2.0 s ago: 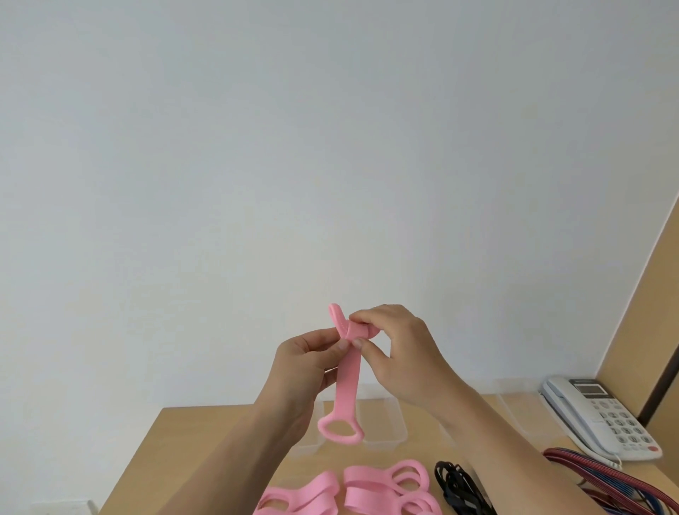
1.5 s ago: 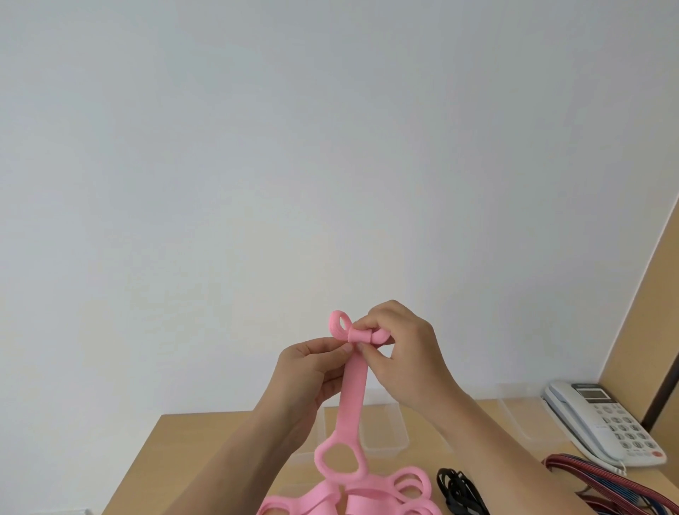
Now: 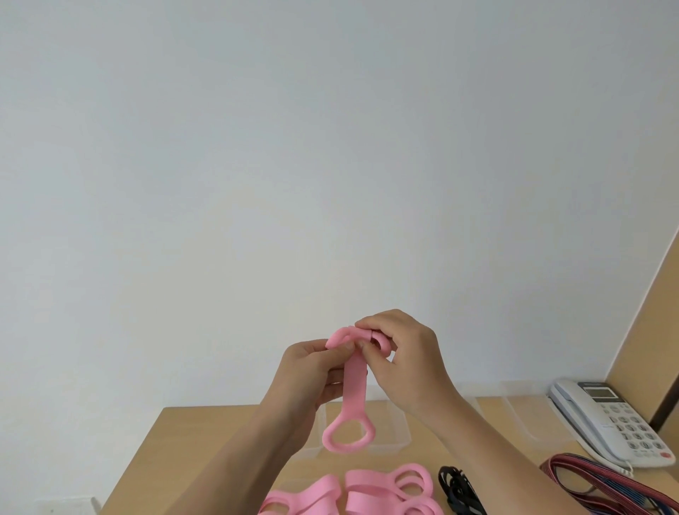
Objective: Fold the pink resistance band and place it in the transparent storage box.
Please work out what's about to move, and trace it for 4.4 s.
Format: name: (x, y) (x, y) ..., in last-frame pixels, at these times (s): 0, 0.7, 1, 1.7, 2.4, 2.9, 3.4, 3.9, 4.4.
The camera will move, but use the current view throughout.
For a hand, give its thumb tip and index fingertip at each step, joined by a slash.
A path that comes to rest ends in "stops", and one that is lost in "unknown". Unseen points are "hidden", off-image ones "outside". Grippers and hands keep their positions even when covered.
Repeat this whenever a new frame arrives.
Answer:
pink resistance band: (354, 377) (356, 370) (358, 386) (354, 376) (350, 379) (355, 380) (353, 380) (358, 388) (359, 393)
left hand: (351, 345)/(364, 352) (354, 350)/(367, 344) (358, 352)/(370, 372) (357, 340)/(367, 362) (352, 360)/(365, 366) (344, 369)/(362, 385) (339, 351)/(362, 372) (351, 383)/(367, 381) (352, 396)/(360, 380)
right hand: (367, 338)/(356, 331) (362, 342)/(361, 331) (365, 340)/(367, 331) (364, 349)/(359, 341) (357, 350)/(352, 343) (356, 353)/(360, 348) (370, 377)/(364, 372) (355, 376)/(356, 352) (367, 385)/(362, 362)

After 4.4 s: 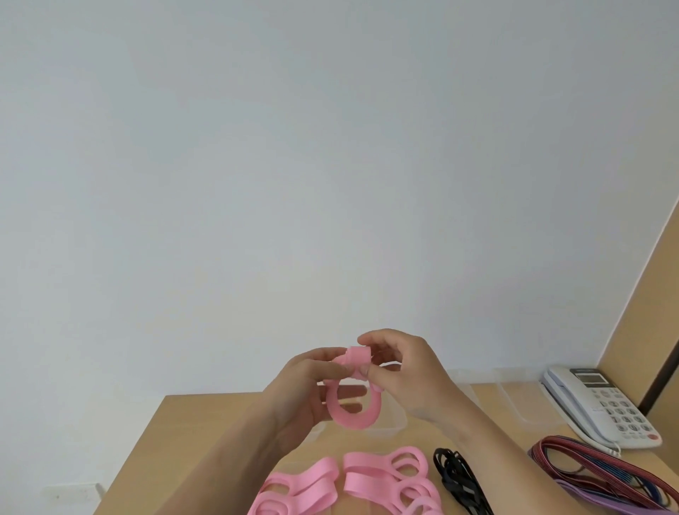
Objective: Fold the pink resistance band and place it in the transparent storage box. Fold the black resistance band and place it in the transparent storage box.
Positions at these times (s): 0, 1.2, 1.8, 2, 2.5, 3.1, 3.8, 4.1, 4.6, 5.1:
pink resistance band: (355, 374) (333, 408) (300, 454) (302, 448) (300, 409) (298, 411) (299, 403) (304, 406) stops
pink resistance band: (308, 475) (308, 475) (308, 475) (308, 475) (308, 475) (308, 475) (308, 475) (308, 475) (261, 494) (283, 432)
left hand: (348, 376)/(356, 362) (332, 402)/(332, 400) (291, 438)/(291, 444) (289, 431)/(290, 437) (280, 409)/(275, 410) (276, 418)/(278, 409) (276, 418)/(273, 411) (259, 454)/(258, 444) (243, 474)/(243, 467) (267, 412)/(276, 407)
right hand: (363, 367)/(358, 344) (332, 438)/(321, 391) (290, 469)/(274, 439) (288, 455)/(277, 429) (295, 399)/(296, 395) (299, 405)/(301, 399) (300, 397)/(295, 388) (274, 464)/(277, 463) (275, 482)/(266, 480) (288, 396)/(295, 396)

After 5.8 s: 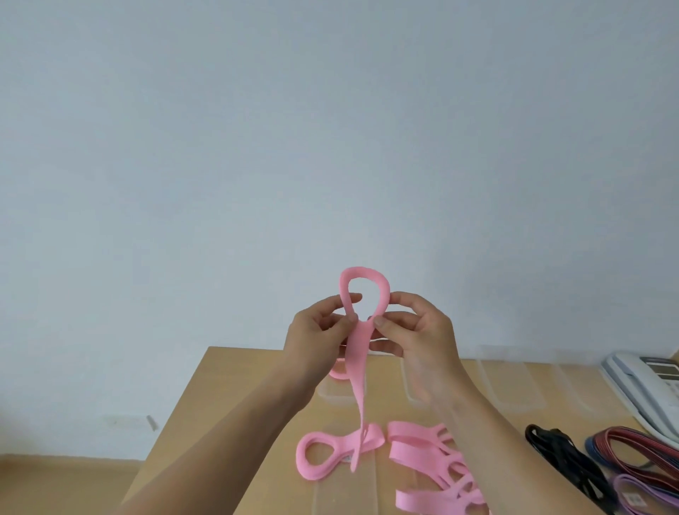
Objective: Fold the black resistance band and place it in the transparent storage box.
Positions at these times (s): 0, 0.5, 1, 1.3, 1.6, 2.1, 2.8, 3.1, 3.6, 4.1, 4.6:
pink resistance band: (356, 361) (366, 366) (363, 383) (370, 382) (373, 373) (377, 374) (387, 395) (385, 379) (392, 398) (389, 398) (389, 378)
left hand: (350, 315)/(360, 298) (338, 297)/(370, 327) (393, 332)/(382, 340) (403, 330)/(384, 339) (407, 328)/(389, 338) (380, 343)/(388, 339) (404, 350)/(401, 353) (388, 346)/(398, 352) (403, 354)/(408, 353) (403, 352)/(407, 370) (398, 357)/(405, 362)
right hand: (377, 320)/(379, 302) (391, 317)/(381, 316) (403, 326)/(395, 320) (410, 323)/(388, 321) (387, 343)/(391, 318) (399, 345)/(390, 329) (407, 348)/(399, 355) (395, 357)/(386, 346) (412, 346)/(405, 356) (416, 349)/(404, 341) (411, 358)/(397, 348)

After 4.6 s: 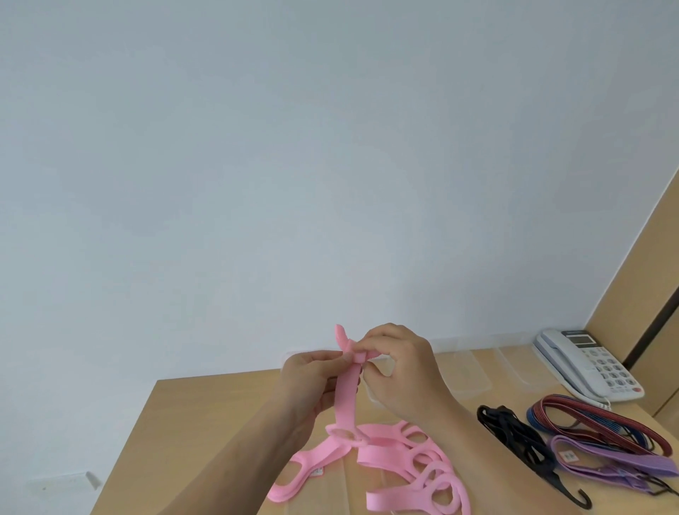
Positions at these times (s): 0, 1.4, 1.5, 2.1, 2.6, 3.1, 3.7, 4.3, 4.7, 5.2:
left hand: (352, 360)/(360, 363) (349, 346)/(360, 353) (346, 349)/(357, 354) (352, 357)/(354, 347) (353, 354)/(356, 364) (351, 356)/(355, 361) (357, 347)/(364, 357) (350, 355)/(360, 358) (346, 352)/(359, 359) (355, 336)/(364, 347)
right hand: (365, 359)/(350, 351) (365, 357)/(355, 350) (359, 355)/(347, 351) (358, 349)/(354, 336) (360, 346)/(356, 330) (361, 346)/(359, 332) (369, 349)/(363, 346) (362, 343)/(367, 334) (366, 339)/(365, 335) (382, 351)/(362, 338)

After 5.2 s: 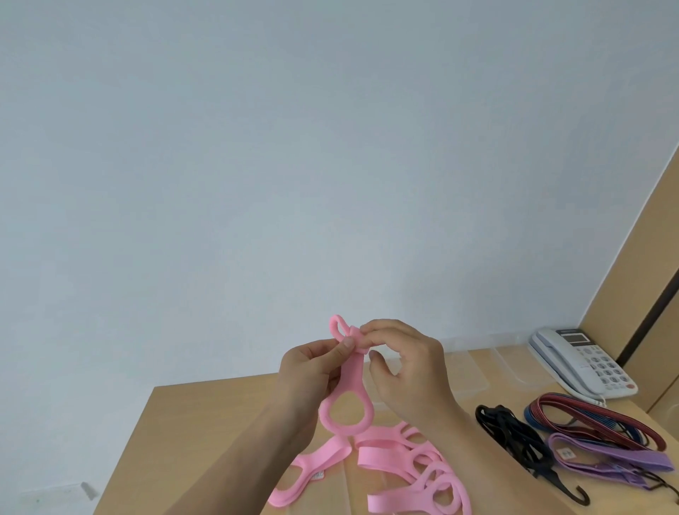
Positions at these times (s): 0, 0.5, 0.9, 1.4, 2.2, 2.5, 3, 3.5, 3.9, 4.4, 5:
pink resistance band: (351, 372) (357, 372) (364, 369) (362, 372) (364, 374) (364, 372) (362, 370) (358, 366) (353, 373) (321, 390) (313, 426)
left hand: (354, 338)/(363, 349) (351, 357)/(363, 344) (362, 351)/(370, 357) (365, 360)/(359, 350) (360, 365)/(360, 355) (360, 365)/(361, 350) (366, 342)/(380, 358) (362, 357)/(364, 343) (351, 377)/(360, 359) (312, 390)/(319, 376) (300, 411)/(306, 407)
right hand: (382, 352)/(362, 340) (363, 352)/(364, 335) (369, 350)/(369, 331) (367, 361)/(365, 336) (376, 361)/(368, 340) (373, 361)/(364, 346) (379, 355)/(364, 342) (364, 350)/(362, 323) (359, 366)/(351, 353) (317, 394)/(312, 381) (296, 423)/(294, 407)

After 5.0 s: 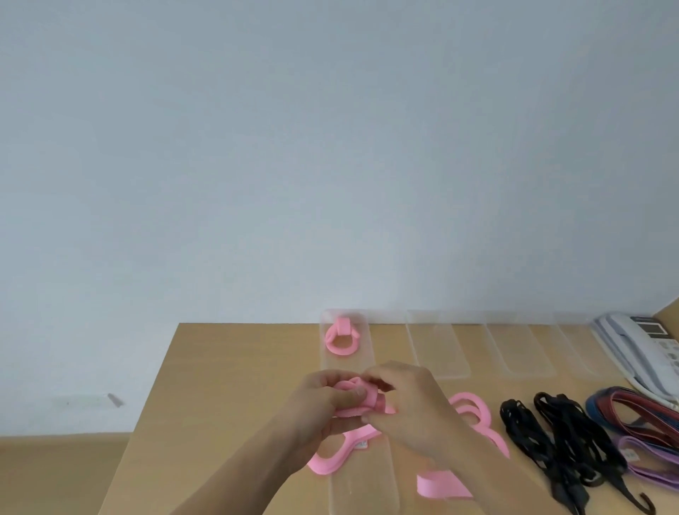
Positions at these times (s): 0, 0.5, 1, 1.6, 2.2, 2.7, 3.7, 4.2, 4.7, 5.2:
pink resistance band: (361, 396) (341, 353) (337, 357) (336, 360) (344, 355) stops
pink resistance band: (347, 444) (347, 444) (347, 444) (347, 444) (347, 444) (346, 436) (366, 402) (450, 399) (495, 400) (527, 377)
left hand: (366, 396)/(370, 389) (326, 357)/(319, 348) (318, 364)/(321, 351) (318, 363)/(320, 352) (318, 364)/(313, 351) (312, 423)/(308, 409) (353, 340)/(359, 336) (438, 294)/(471, 325) (522, 303)/(523, 318) (536, 321)/(534, 305)
right hand: (362, 411)/(358, 390) (349, 347)/(345, 342) (349, 347)/(341, 346) (346, 360)/(349, 351) (357, 360)/(350, 336) (339, 425)/(337, 416) (384, 355)/(381, 352) (511, 288)/(511, 270) (555, 290)/(551, 281) (546, 325)/(548, 293)

